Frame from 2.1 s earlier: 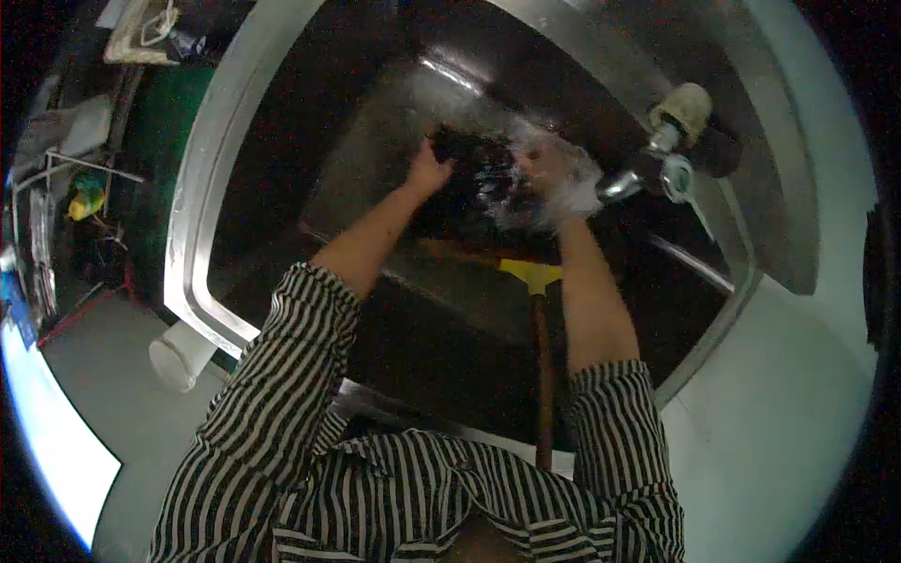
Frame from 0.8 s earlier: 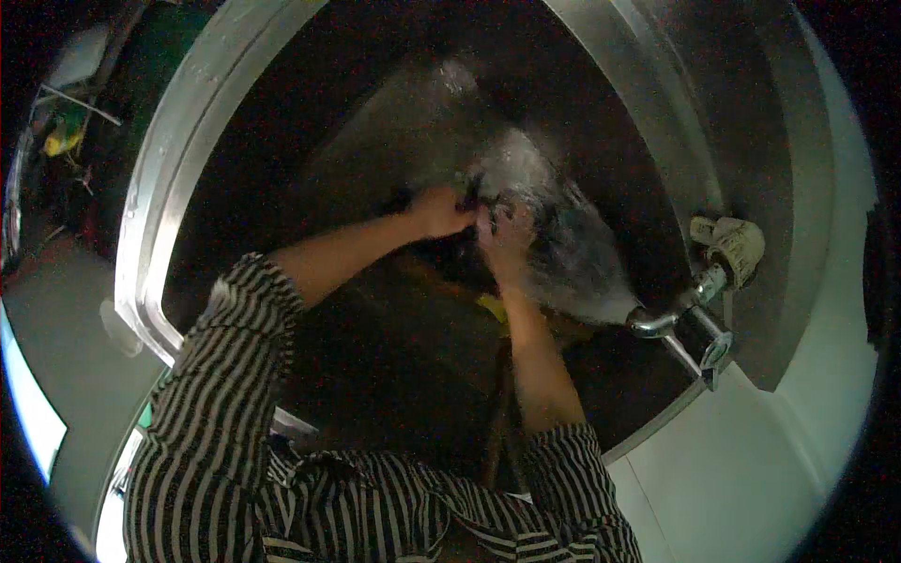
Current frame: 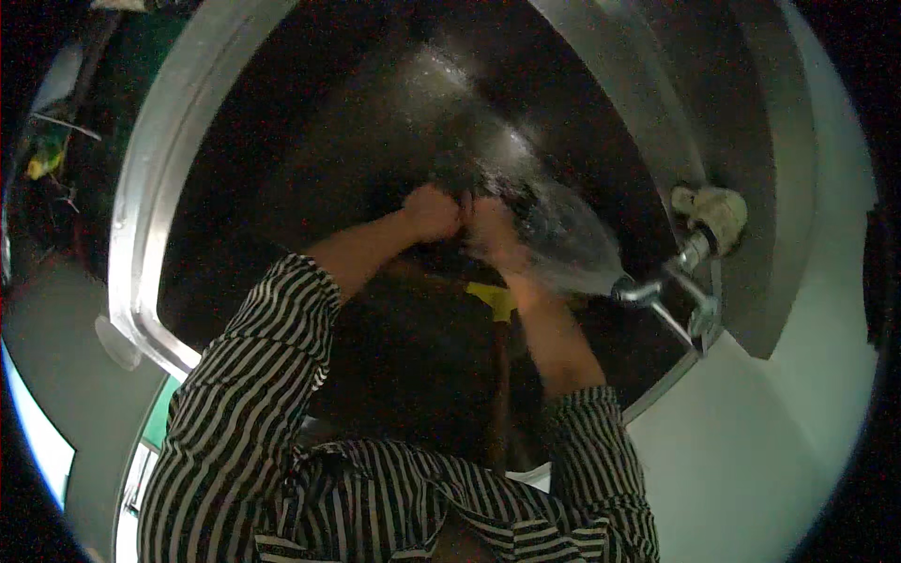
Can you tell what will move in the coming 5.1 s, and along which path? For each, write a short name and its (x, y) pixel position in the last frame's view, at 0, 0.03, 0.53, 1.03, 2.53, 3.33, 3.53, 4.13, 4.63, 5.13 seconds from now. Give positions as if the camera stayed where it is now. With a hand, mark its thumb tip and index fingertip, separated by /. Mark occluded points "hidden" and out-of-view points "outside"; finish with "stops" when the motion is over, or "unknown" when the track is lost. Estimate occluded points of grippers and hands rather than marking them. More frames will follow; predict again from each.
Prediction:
wooden-handled mop with black strands and yellow connector: (496, 297) (500, 299) (504, 287) (495, 278) (499, 304) (464, 306) (461, 303) (484, 296) (476, 297) (470, 292)
left hand: (443, 252)/(433, 244) (446, 240)/(434, 232) (486, 225)/(496, 202) (493, 233)/(491, 223) (523, 234)/(526, 227) (513, 257)/(518, 244) (512, 231)/(510, 216) (527, 231)/(515, 226) (500, 246)/(510, 233) (507, 225)/(504, 215)
right hand: (463, 227)/(470, 224) (480, 210)/(486, 203) (479, 244)/(491, 230) (505, 230)/(519, 213) (584, 237)/(588, 243) (513, 259)/(524, 252) (512, 236)/(519, 232) (528, 228)/(532, 214) (512, 254)/(532, 237) (520, 220)/(520, 220)

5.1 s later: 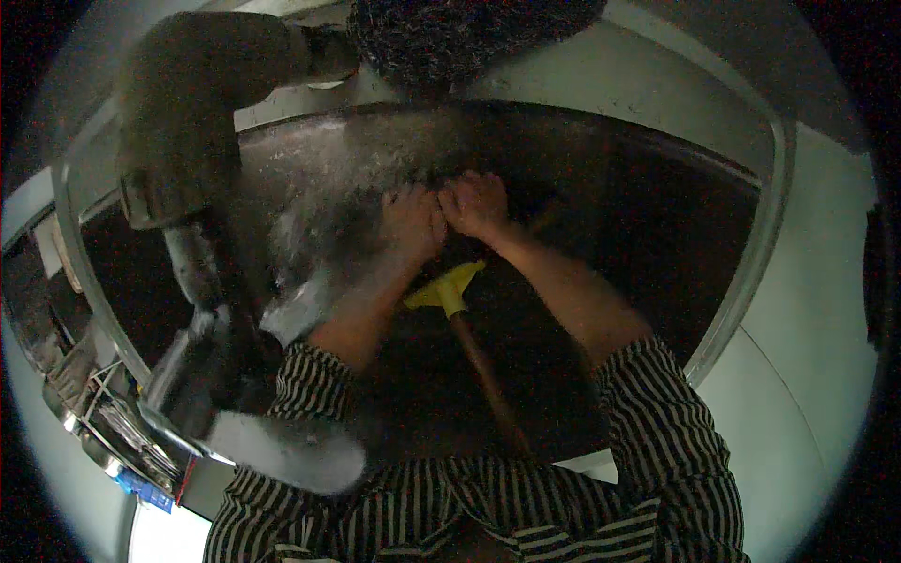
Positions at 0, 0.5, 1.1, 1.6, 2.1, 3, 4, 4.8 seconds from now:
wooden-handled mop with black strands and yellow connector: (448, 289) (444, 280) (424, 318) (424, 318) (453, 265) (334, 466) (247, 446) (245, 478)
left hand: (434, 207)/(430, 198) (356, 221)/(341, 207) (445, 119)/(476, 125) (448, 252)/(463, 234) (506, 311)/(519, 294) (574, 469)/(587, 458) (529, 348)/(539, 333) (489, 337)/(481, 331)
right hand: (441, 193)/(450, 188) (383, 169)/(389, 150) (441, 164)/(442, 152) (443, 282)/(447, 262) (615, 486)/(627, 472) unknown

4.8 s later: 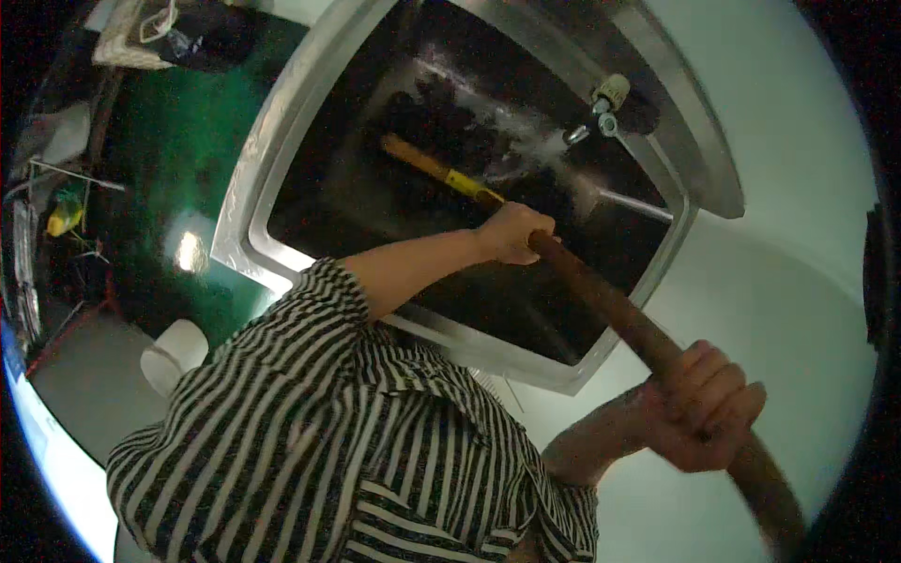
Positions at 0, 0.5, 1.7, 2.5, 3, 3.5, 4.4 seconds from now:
wooden-handled mop with black strands and yellow connector: (469, 186) (472, 183) (541, 189) (494, 176) (507, 168) (512, 192) (526, 156)
left hand: (544, 248)/(548, 237) (560, 253)/(557, 241) (655, 337)/(659, 320) (578, 261)/(587, 250) (564, 235)/(579, 226) (550, 272)/(542, 261) (563, 246)/(573, 232)
right hand: (758, 381)/(729, 406) (798, 342)/(773, 367) (762, 560)/(768, 542) (771, 426)/(759, 420) (724, 420)/(706, 433) (704, 429)/(684, 444) (696, 392)/(688, 409)

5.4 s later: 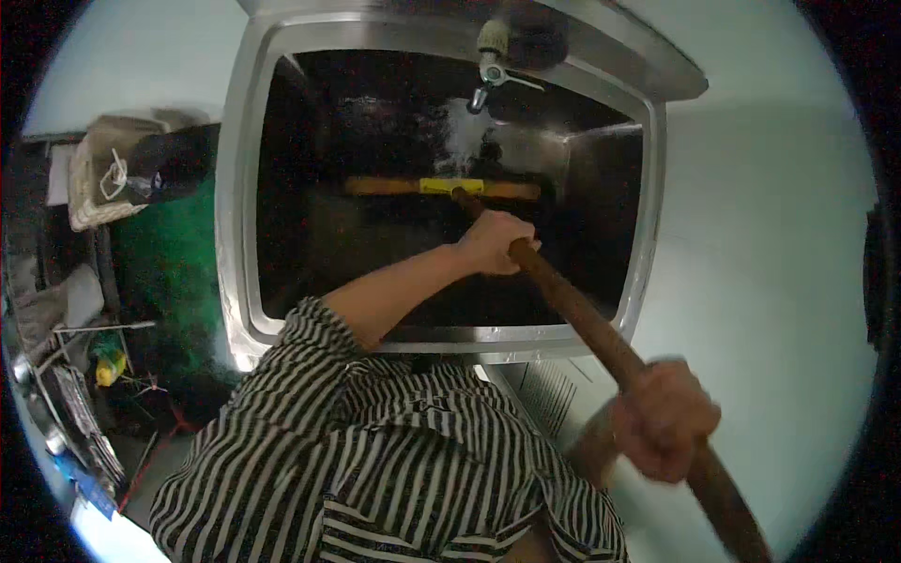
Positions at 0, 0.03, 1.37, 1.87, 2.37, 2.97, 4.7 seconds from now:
wooden-handled mop with black strands and yellow connector: (453, 187) (455, 193) (490, 236) (485, 215) (480, 199) (446, 119) (439, 193)
chrome faucet lever handle: (512, 79) (512, 79) (519, 107) (518, 125) stops
left hand: (528, 268)/(533, 255) (527, 263)/(533, 250) (512, 120)/(510, 99) (435, 129)/(432, 110) (458, 190)/(452, 197) (457, 212)/(442, 221) (465, 282)/(458, 282)
right hand: (718, 393)/(698, 400) (722, 392)/(700, 401) (674, 552)/(675, 533) unknown

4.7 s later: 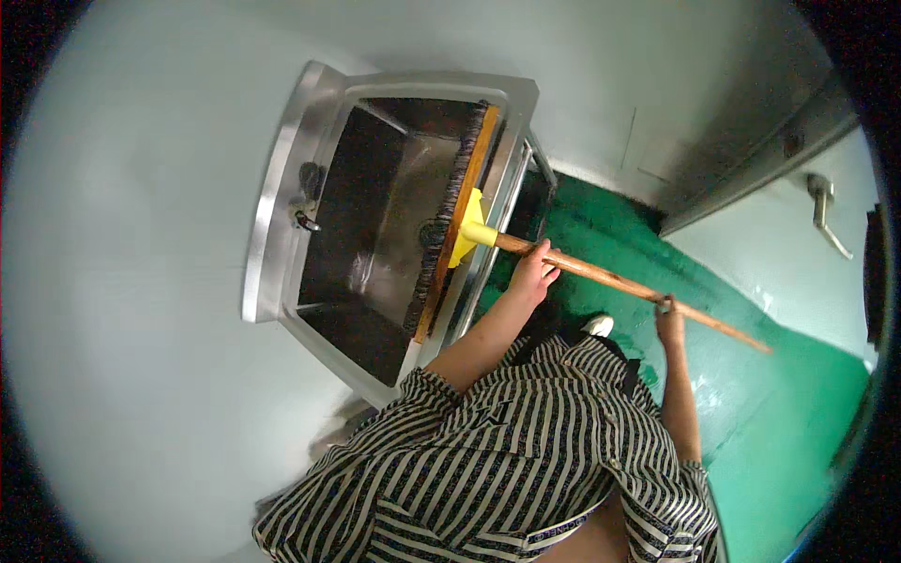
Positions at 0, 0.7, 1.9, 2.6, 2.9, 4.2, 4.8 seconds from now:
wooden-handled mop with black strands and yellow connector: (473, 228) (532, 209) (583, 229) (573, 231) (586, 220) (620, 245) (568, 230)
left hand: (545, 241)/(548, 247) (395, 291)/(404, 290) (453, 212)/(484, 209) (485, 226)/(485, 216) (487, 218)/(472, 213) (470, 182)/(495, 179) (454, 155)/(480, 153)
right hand: (654, 312)/(663, 298) (606, 237)/(608, 229) (449, 202)/(469, 196) (408, 227)/(418, 218) (415, 226)/(436, 214) (486, 177)/(506, 185) (421, 160)/(414, 150)

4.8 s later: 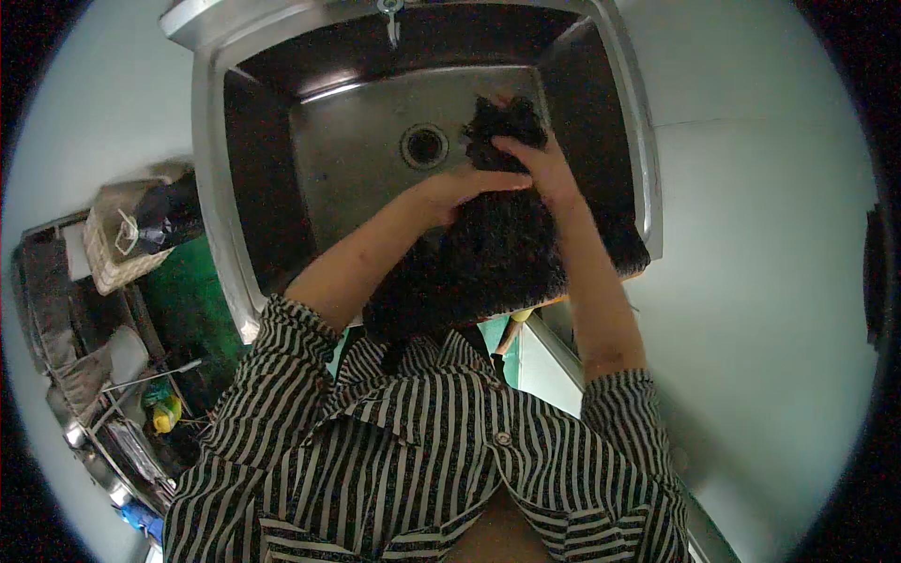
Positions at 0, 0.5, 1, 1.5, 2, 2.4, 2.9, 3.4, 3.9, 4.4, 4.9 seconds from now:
wooden-handled mop with black strands and yellow connector: (520, 310) (523, 314) (514, 315) (495, 309) (486, 302) (487, 299) (487, 304) (491, 312) (494, 307) (493, 302) (495, 311)
left hand: (531, 182)/(526, 176) (543, 202)/(538, 175) (505, 206)/(500, 204) (535, 185)/(522, 192) (559, 142)/(568, 155) (558, 123)/(578, 145) (619, 195)/(598, 161) (607, 200)/(597, 179) (591, 196)/(563, 157) (601, 220)/(599, 191) (595, 218)/(586, 188)
right hand: (501, 135)/(499, 109) (499, 128)/(513, 127) (522, 131)/(523, 132) (554, 175)/(565, 182) (581, 132)/(572, 138) (584, 124)/(582, 115) (573, 125)/(571, 129) (566, 120)/(580, 126) (584, 113)/(596, 115) (568, 171)/(569, 149) (553, 138)/(570, 142)

